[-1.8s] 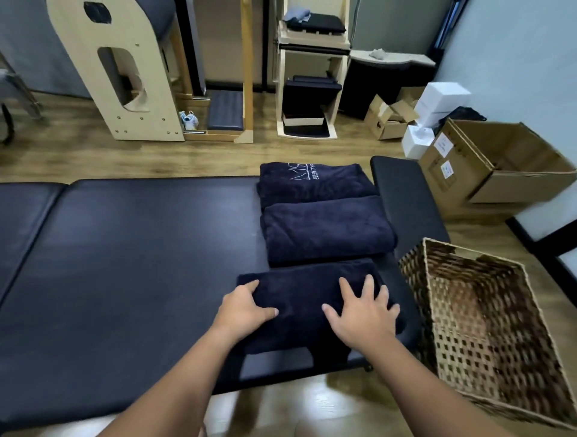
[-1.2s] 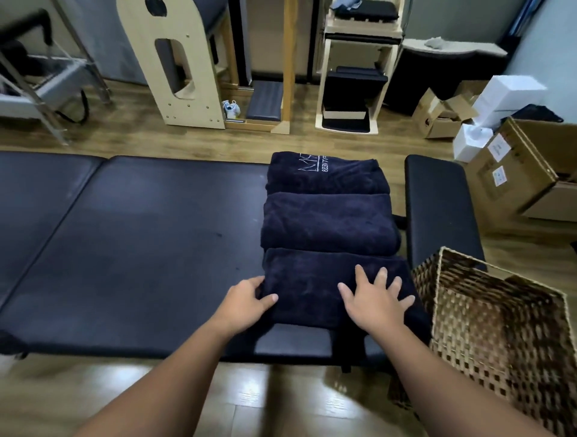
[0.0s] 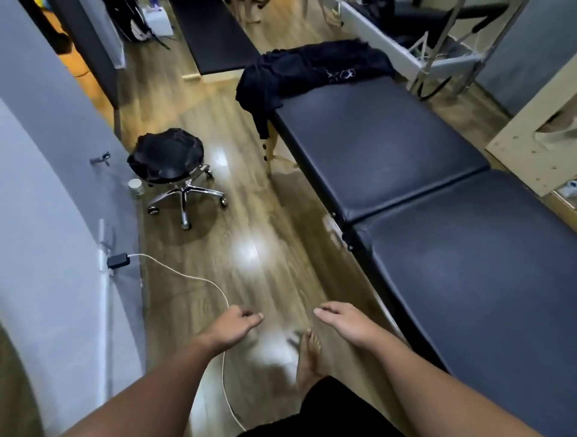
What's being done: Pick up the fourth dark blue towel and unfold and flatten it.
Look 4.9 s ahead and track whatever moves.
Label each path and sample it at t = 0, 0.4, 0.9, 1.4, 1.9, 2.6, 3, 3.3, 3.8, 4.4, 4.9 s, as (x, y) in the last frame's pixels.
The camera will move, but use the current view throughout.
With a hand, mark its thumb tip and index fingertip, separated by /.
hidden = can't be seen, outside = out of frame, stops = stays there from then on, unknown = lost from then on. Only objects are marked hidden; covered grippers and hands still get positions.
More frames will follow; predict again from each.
dark blue towel with white logo: (307, 69) (307, 69) (307, 69) (307, 69) (305, 66) (320, 80) (338, 110) (362, 129) (427, 155) (417, 148) (374, 179)
left hand: (262, 313)/(256, 326) (252, 218)/(244, 226) (236, 137)/(232, 150) (259, 77)/(254, 85) (286, 75)/(278, 64) (285, 74)/(287, 68) (309, 91)/(313, 86) (337, 106)/(342, 102) (395, 129)/(404, 127) (368, 138)/(379, 135) (297, 150)/(306, 155)
right hand: (314, 311)/(321, 309) (296, 203)/(296, 209) (274, 121)/(276, 132) (293, 76)/(302, 80) (327, 64)/(328, 45) (351, 87)/(356, 74) (370, 132)/(386, 118) (396, 158)/(416, 143) (473, 194)/(493, 177) (449, 218)/(456, 210) (370, 299)/(373, 297)

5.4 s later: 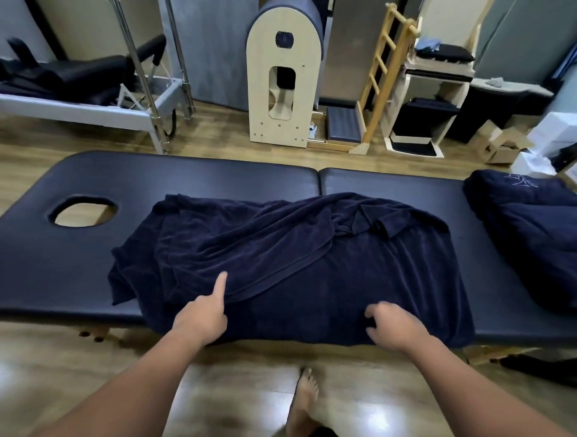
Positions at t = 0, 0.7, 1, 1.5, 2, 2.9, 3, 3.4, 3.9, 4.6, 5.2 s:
dark blue towel with white logo: (298, 268) (297, 246) (306, 214) (310, 214) (318, 210) (323, 209) (326, 209) (301, 217) (286, 226) (257, 240) (270, 232)
left hand: (219, 317)/(223, 271) (221, 216)/(217, 212) (231, 141)/(215, 119) (298, 222)/(284, 184) (326, 220)/(323, 183) (328, 215)/(325, 174) (330, 215)/(325, 175) (292, 215)/(285, 192) (164, 266)/(129, 257) (105, 350)/(95, 347) (218, 260)/(207, 228)
right hand: (372, 327)/(368, 320) (365, 227)/(366, 198) (380, 170)/(381, 168) (351, 195)/(358, 184) (375, 188)/(386, 182) (382, 170)/(383, 169) (364, 176)/(369, 171) (313, 220)/(319, 205) (243, 266)/(243, 246) (210, 306)/(222, 303) (262, 250)/(272, 224)

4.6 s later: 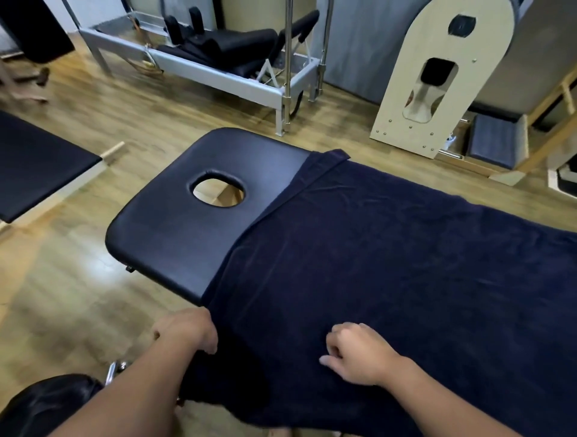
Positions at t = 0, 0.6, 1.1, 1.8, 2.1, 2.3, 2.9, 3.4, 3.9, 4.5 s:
dark blue towel with white logo: (392, 293) (404, 282) (407, 255) (388, 258) (396, 268) (396, 268) (400, 292) (376, 292) stops
left hand: (212, 353)/(203, 340) (336, 293)/(330, 249) (348, 221)/(344, 194) (364, 184)/(363, 167) (379, 202)/(372, 169) (410, 225)/(423, 201) (502, 276)/(510, 228) (505, 277)/(513, 229) (488, 326)/(501, 300) (378, 388)/(365, 348)
right hand: (321, 354)/(335, 355) (389, 302)/(408, 272) (373, 227)/(398, 196) (366, 225)/(393, 182) (370, 221)/(402, 190) (425, 221)/(447, 207) outside (574, 306)/outside outside outside/(508, 417)

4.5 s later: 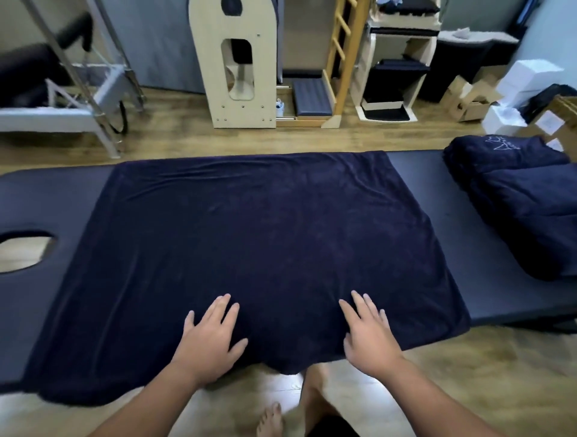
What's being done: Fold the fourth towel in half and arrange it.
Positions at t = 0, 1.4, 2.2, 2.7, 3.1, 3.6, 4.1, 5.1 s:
dark blue towel with white logo: (257, 261) (272, 259) (271, 249) (265, 229) (279, 227) (270, 231) (266, 226) (270, 255)
left hand: (246, 342)/(233, 316) (220, 252)/(214, 244) (173, 320)/(171, 306) (142, 251)/(139, 245) (167, 141)/(155, 126) (226, 259)/(224, 235) (213, 271)/(215, 266) (155, 300)/(142, 304)
right hand: (352, 334)/(344, 300) (339, 239)/(335, 228) (359, 333)/(353, 311) (397, 249)/(398, 241) (382, 141)/(382, 143) (328, 236)/(327, 226) (333, 253)/(330, 250) (238, 246)/(235, 240)

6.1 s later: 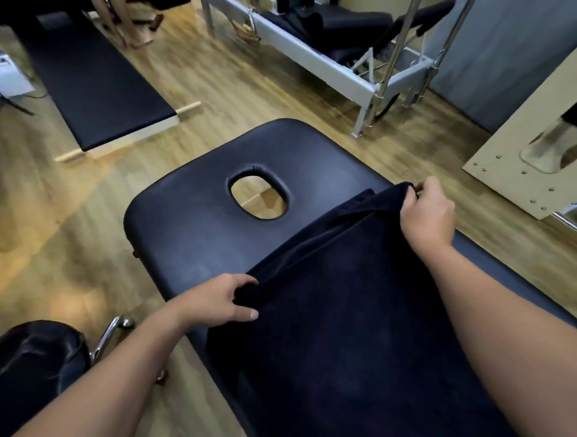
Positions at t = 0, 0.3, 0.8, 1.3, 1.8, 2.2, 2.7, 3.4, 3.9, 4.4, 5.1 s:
dark blue towel with white logo: (370, 338) (369, 329) (364, 325) (353, 329) (346, 322) (364, 332) (384, 379) (384, 379) (418, 405) outside outside
left hand: (259, 314)/(260, 289) (247, 312)/(248, 295) (231, 290)/(218, 302) (233, 304)/(214, 300) (223, 292)/(208, 295) (214, 290)/(217, 276) (354, 339)/(369, 285) outside outside outside outside
right hand: (413, 187)/(417, 197) (371, 207)/(368, 207) (374, 184)/(376, 189) (319, 210)/(333, 210) (351, 188)/(352, 182) (331, 227)/(323, 194) (406, 322)/(422, 298) outside outside outside outside

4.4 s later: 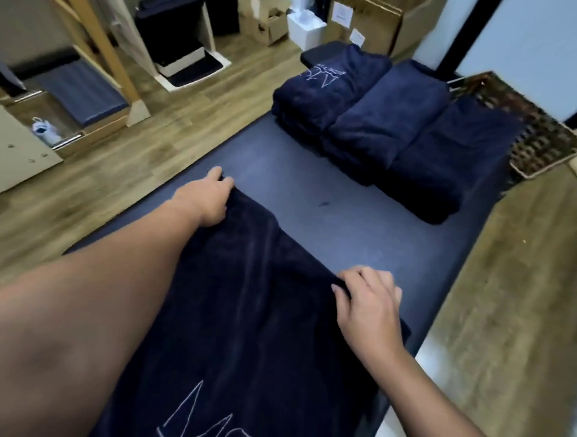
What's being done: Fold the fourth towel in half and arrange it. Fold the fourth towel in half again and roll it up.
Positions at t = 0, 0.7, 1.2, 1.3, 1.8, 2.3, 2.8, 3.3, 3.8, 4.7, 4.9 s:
dark blue towel with white logo: (248, 338) (251, 329) (267, 332) (267, 333) (175, 420) (175, 420) (175, 420) outside outside (216, 335) (226, 341)
left hand: (216, 205)/(232, 185) (249, 200)/(253, 200) (262, 237)/(287, 202) (277, 246)/(287, 225) (216, 376)/(194, 332) outside outside outside outside outside (360, 429)/(346, 430)
right hand: (337, 289)/(338, 285) (412, 335)/(424, 352) (436, 349)/(430, 331) (411, 345)/(414, 322) (243, 424)/(228, 362) (193, 396)/(191, 334) outside outside outside (106, 307)/(101, 316) (213, 235)/(210, 243)

